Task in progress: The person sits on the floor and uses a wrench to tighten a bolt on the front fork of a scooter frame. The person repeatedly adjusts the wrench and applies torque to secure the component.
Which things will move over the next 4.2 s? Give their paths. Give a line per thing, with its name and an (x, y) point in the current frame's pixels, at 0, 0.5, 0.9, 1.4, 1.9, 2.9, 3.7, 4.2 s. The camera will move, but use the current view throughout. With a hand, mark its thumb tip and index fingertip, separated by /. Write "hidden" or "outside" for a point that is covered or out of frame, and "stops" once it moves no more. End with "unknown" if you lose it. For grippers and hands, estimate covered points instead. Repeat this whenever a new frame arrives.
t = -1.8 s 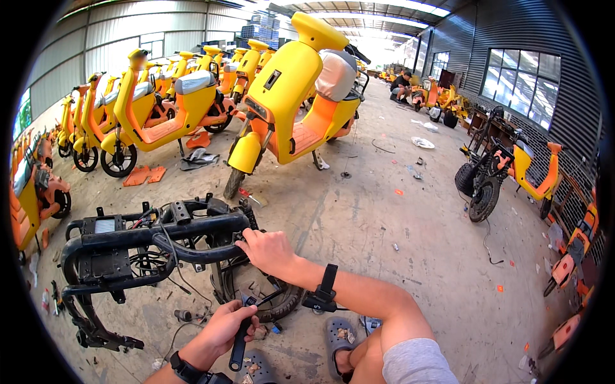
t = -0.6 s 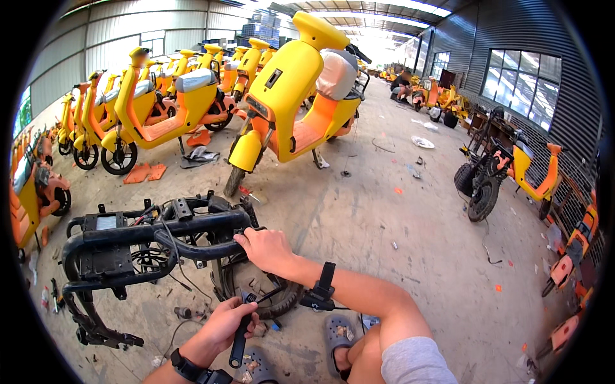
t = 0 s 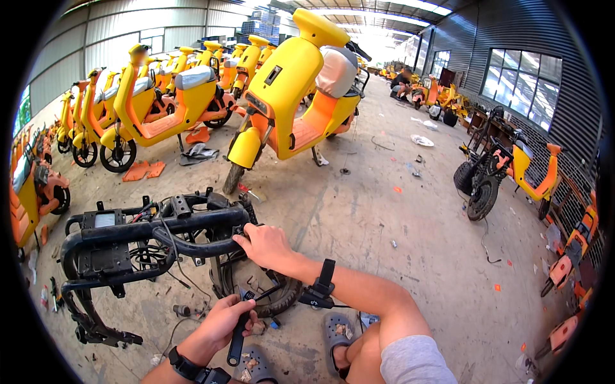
small dark bolt: (237, 229) (237, 231) (237, 230) (238, 231) (232, 231) (250, 232) (245, 234) (238, 228)

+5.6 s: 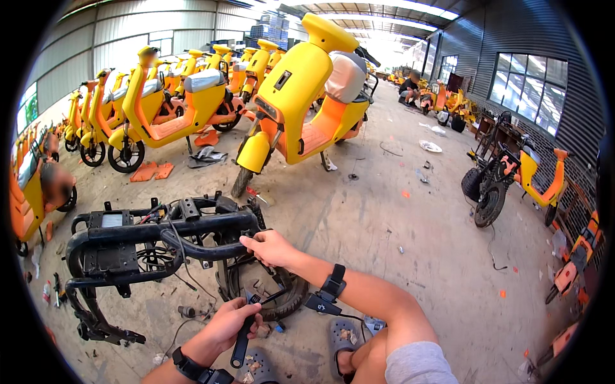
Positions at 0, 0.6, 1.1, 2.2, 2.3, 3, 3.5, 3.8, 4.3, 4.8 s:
adjustable wrench with black handle: (245, 328) (246, 327) (246, 327) (240, 314) (240, 308) (244, 318) (243, 314) (241, 312) stops
small dark bolt: (246, 235) (249, 235) (250, 233) (275, 278) (279, 295) (274, 306) (270, 301) (268, 300) stops
left hand: (259, 305)/(256, 309) (260, 305)/(258, 308) (259, 305)/(257, 308) (243, 289)/(244, 294) (238, 284)/(241, 290) (268, 306)/(254, 302) (262, 298)/(249, 298) (259, 298)/(247, 294) stops
right hand: (243, 238)/(253, 252) (248, 241)/(257, 244) (247, 239)/(258, 242) (262, 282)/(267, 279) (266, 301)/(271, 295) (268, 314)/(271, 303) (267, 311)/(264, 296) (266, 309)/(263, 295) stops

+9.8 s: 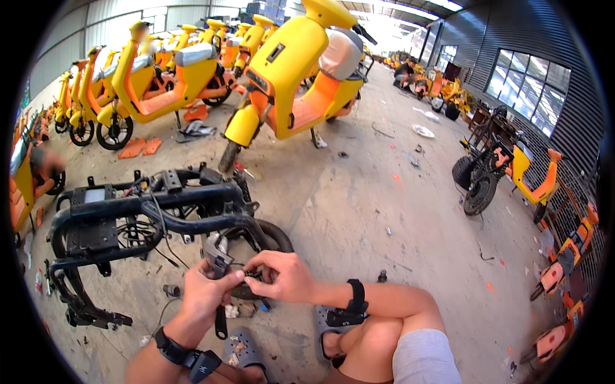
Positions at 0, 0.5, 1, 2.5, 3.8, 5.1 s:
small dark bolt: (251, 275) (245, 276) (248, 276) (252, 277) (246, 276) (236, 276)
right hand: (251, 281)/(249, 267) (245, 283)/(243, 268) (249, 282)/(248, 271) (251, 285)/(251, 270) (245, 283)/(246, 269) (242, 279)/(246, 252)

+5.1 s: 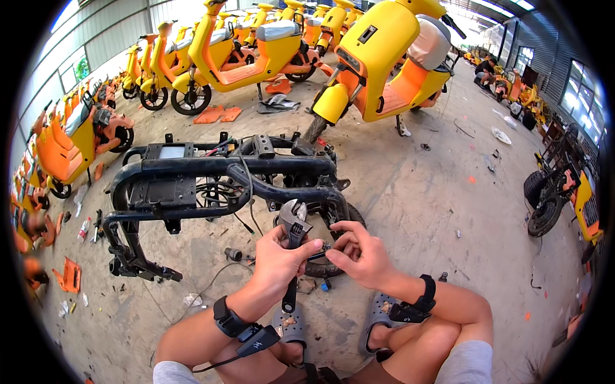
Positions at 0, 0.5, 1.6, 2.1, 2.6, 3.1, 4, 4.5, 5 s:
adjustable wrench with black handle: (292, 254) (287, 261) (312, 244) (311, 247) (307, 256) (306, 258) (314, 261) (314, 261) (322, 265)
small dark bolt: (322, 251) (318, 255) (343, 235) (346, 234) (332, 187) (333, 184) (330, 185) (331, 182) (335, 182)
left hand: (321, 242)/(307, 238) (326, 249)/(313, 244) (337, 231)/(324, 228) (338, 234)/(326, 231) (338, 247)/(324, 242) (335, 251)/(325, 244) (345, 256)/(332, 250) (345, 258)/(333, 252) (354, 262)/(341, 257)
right hand: (328, 255)/(336, 228) (389, 331)/(374, 320) (346, 241)/(344, 216) (348, 240)/(349, 225) (335, 193)/(337, 181) (334, 189)/(337, 179) (336, 182)/(335, 183) stops

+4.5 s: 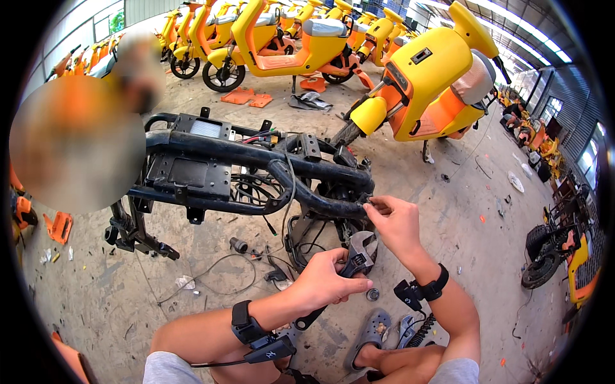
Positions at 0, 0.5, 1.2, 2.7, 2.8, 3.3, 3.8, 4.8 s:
adjustable wrench with black handle: (340, 280) (348, 285) (348, 290) (339, 288) (341, 288) (344, 289) (341, 290) (370, 294)
left hand: (374, 283)/(360, 273) (382, 289)/(367, 280) (382, 294)/(369, 283) (374, 290)/(362, 282) (374, 290)/(363, 282) (378, 293)/(364, 283) (375, 292)/(363, 282) (405, 298)/(397, 290)
right hand: (370, 205)/(375, 200) (373, 203)/(374, 200) (374, 208)/(380, 202) (365, 204)/(374, 208) (365, 205)/(375, 208) (367, 201)/(379, 211) (366, 201)/(378, 215) (369, 190)/(354, 210)

